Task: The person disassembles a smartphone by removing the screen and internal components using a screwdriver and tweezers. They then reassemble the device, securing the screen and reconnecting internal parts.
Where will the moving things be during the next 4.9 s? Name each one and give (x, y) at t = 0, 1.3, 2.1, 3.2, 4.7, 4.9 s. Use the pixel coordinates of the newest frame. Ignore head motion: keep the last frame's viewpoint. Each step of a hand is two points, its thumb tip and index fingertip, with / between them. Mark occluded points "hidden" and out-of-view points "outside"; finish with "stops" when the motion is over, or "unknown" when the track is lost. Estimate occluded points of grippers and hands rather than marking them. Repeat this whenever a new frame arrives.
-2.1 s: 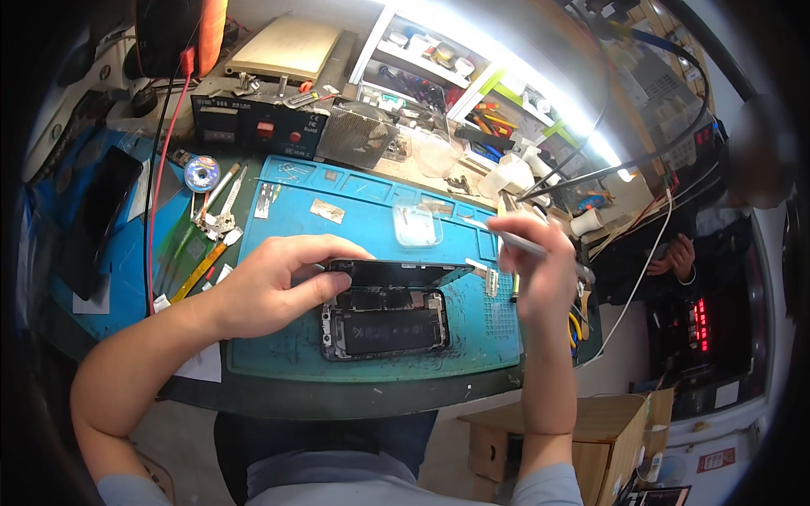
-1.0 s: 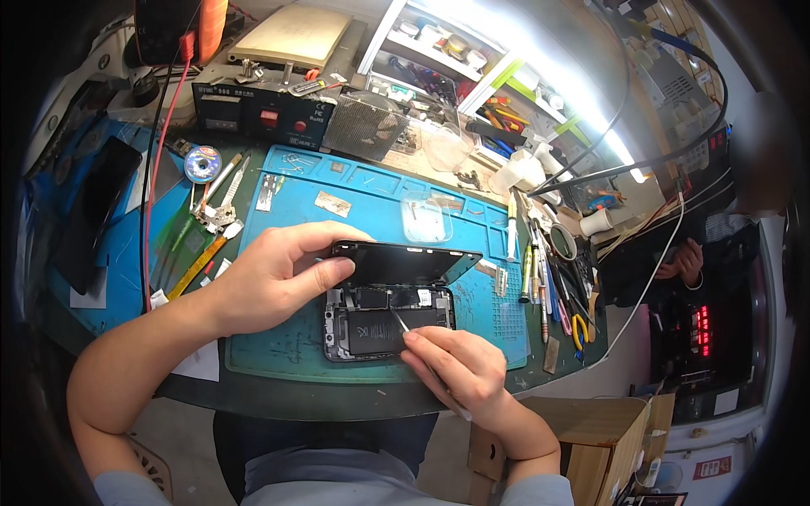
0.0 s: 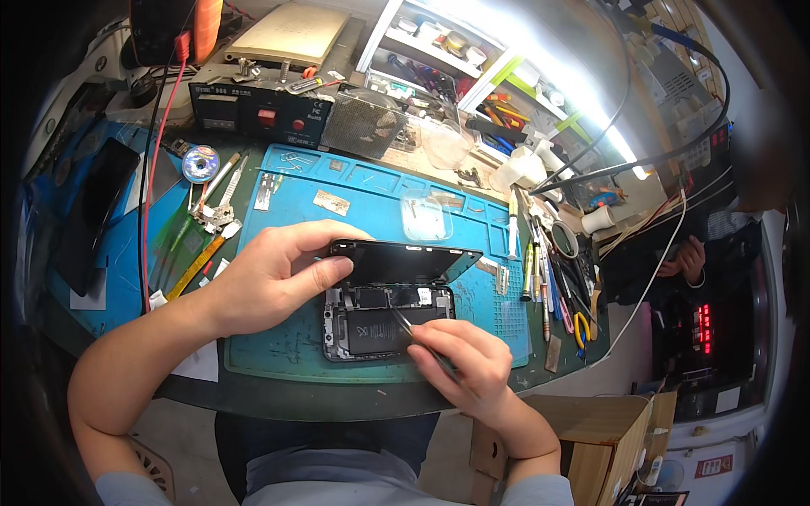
metal tweezers with yellow tape: (434, 354) (441, 354) (441, 354) (513, 229) hidden (545, 259)
small black connector cover plate: (402, 296) (402, 296) (402, 296) hidden hidden (487, 212)
right hand: (414, 348)/(418, 330) (414, 346)/(417, 326) (413, 341)/(417, 320) (488, 217)/(479, 212) (456, 356)/(467, 332) (529, 254)/(519, 240)

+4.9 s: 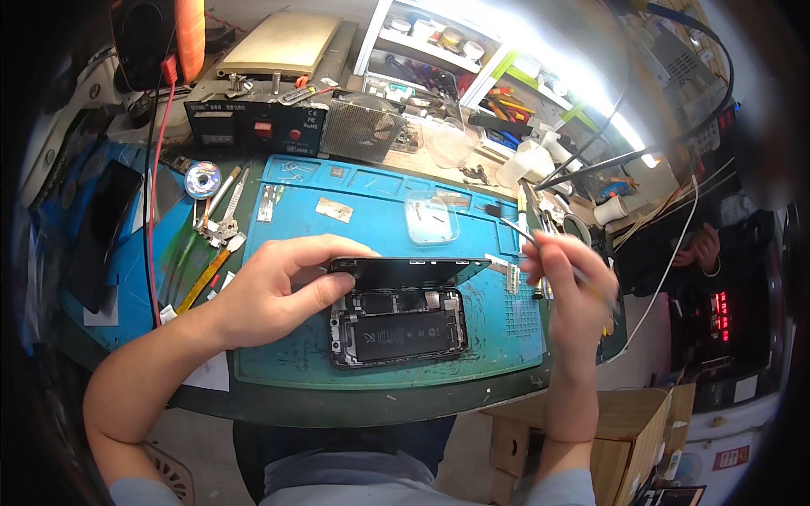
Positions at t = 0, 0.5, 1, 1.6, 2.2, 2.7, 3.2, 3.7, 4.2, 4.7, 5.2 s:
smartphone screen assembly: (408, 273) (408, 273) (407, 269) (411, 275) (402, 326) (399, 328) (389, 328) (385, 328) (381, 323) (382, 323) (386, 328)
smartphone body with battery: (397, 329) (397, 329) (397, 329) (397, 329) (402, 334) (398, 334) (388, 334) stops
metal tweezers with yellow tape: (554, 257) (512, 222) (512, 215) (563, 286) (574, 297) (572, 304) (576, 300) (577, 305) (494, 415) (511, 400) (512, 230)
small black connector cover plate: (492, 210) (438, 205) hidden hidden hidden hidden hidden hidden hidden hidden hidden
left hand: (346, 283)/(372, 261) (347, 286)/(373, 261) (344, 278)/(369, 253) (350, 291)/(369, 271) (336, 374)/(383, 279) (325, 372)/(377, 272) (331, 365)/(376, 267) (324, 362)/(374, 261) (315, 355)/(369, 254) (317, 353)/(370, 251) (325, 362)/(377, 262)
right hand: (538, 252)/(528, 237) (495, 210)/(481, 209) (508, 199)/(464, 195) (558, 251)/(531, 235) (585, 268)/(550, 253) (587, 271)/(552, 257) (589, 273)/(555, 258) (591, 273)/(555, 255) (458, 503)/outside (454, 402)/(457, 398) (502, 234)/(507, 220)

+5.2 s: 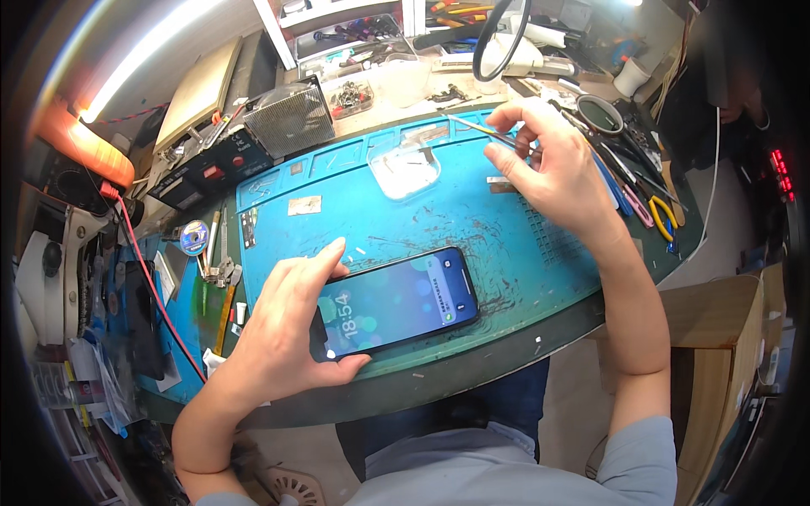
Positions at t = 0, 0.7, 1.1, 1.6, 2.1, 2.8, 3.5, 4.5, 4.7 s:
smartphone screen assembly: (395, 302) (396, 302) (392, 302) (369, 309) (390, 305) (398, 295) (384, 241) stops
smartphone body with battery: (396, 307) (398, 307) (394, 308) (370, 314) (392, 312) (404, 326) (393, 312) stops
metal tweezers with yellow tape: (504, 139) (498, 161) (500, 168) (500, 168) (500, 168) (500, 168) (500, 168) (543, 150) (557, 184)
left hand: (353, 352)/(346, 242) (359, 353)/(350, 241) (359, 361)/(352, 244) (353, 372)/(331, 231) (354, 363)/(343, 243) (352, 352)/(350, 258) (309, 279)/(303, 223) stops
right hand: (494, 148)/(494, 130) (491, 165)/(497, 146) (451, 232)/(441, 188) (398, 383)/(356, 322) (461, 336)/(417, 243) (470, 303)/(426, 241) (591, 172)/(592, 154) (559, 152)/(559, 120) (575, 163)/(577, 135)

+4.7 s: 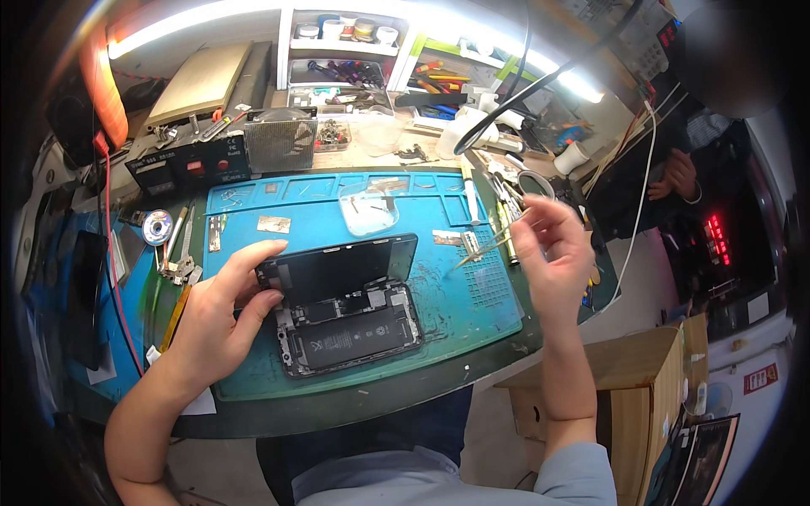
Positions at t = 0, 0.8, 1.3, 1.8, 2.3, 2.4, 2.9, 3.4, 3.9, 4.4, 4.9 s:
metal tweezers with yellow tape: (496, 240) (431, 303) (399, 308) (394, 310) (391, 310) (392, 311) (395, 309) (405, 307) (376, 319) (371, 319) (385, 318)
right hand: (512, 226)/(517, 204) (424, 308)/(421, 298) (397, 314)/(401, 308) (398, 313)/(400, 306) (397, 313)/(400, 307) (397, 313)/(400, 307) (395, 314)/(397, 306) (397, 312)/(403, 306) (372, 322)/(378, 316) (374, 322)/(378, 317) (387, 317)/(390, 311)

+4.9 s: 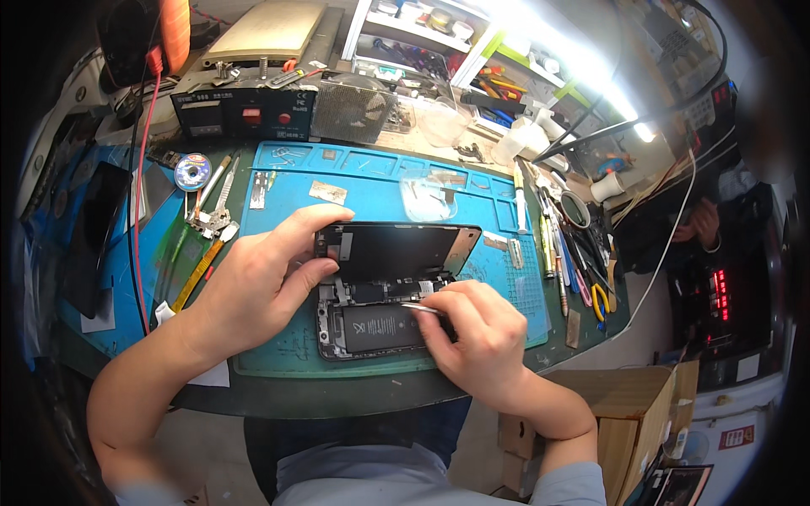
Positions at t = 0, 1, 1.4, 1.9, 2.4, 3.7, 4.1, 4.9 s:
metal tweezers with yellow tape: (433, 310) (424, 296) (414, 295) (373, 303) (367, 298) (366, 298) (366, 298) (492, 306)
right hand: (427, 310)/(434, 304) (415, 297)/(430, 297) (409, 299)/(423, 297) (384, 307)/(386, 298) (378, 304)/(383, 299) (380, 310)/(387, 310) (374, 307)/(382, 301) (380, 309)/(386, 310)

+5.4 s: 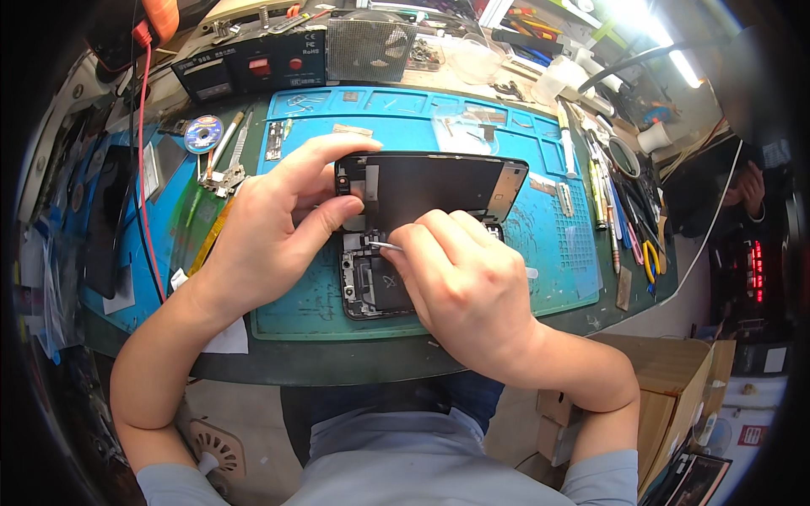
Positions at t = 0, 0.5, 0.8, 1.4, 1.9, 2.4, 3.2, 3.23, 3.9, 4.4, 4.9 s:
smartphone screen assembly: (429, 188) (431, 190) (434, 188) (610, 182) (461, 101) outside outside stops
smartphone body with battery: (382, 278) (382, 278) (382, 278) (382, 278) (382, 278) (382, 278) (431, 262) (429, 262) (424, 263) (430, 274) (428, 250)
metal tweezers with yellow tape: (397, 248) hidden hidden hidden hidden hidden (567, 150) (567, 151) (573, 178) (576, 213) (600, 221)
left hand: (351, 207)/(370, 145) (348, 210)/(372, 155) (346, 212)/(361, 160) (308, 193)/(356, 166) (346, 210)/(373, 180) (344, 199)/(364, 141) (379, 322)/(406, 205) (375, 323)/(403, 205) (364, 321)/(397, 212) (374, 326)/(437, 226) (388, 310)/(441, 296)
right hand: (415, 262)/(423, 265) (512, 185)/(534, 149) (511, 187)/(505, 160) (639, 209)/(629, 198) (529, 126)/(523, 128) outside (543, 162)/(543, 144) (543, 164)/(544, 146) (547, 189)/(561, 181) (547, 196)/(553, 183) (680, 177)/(673, 171)

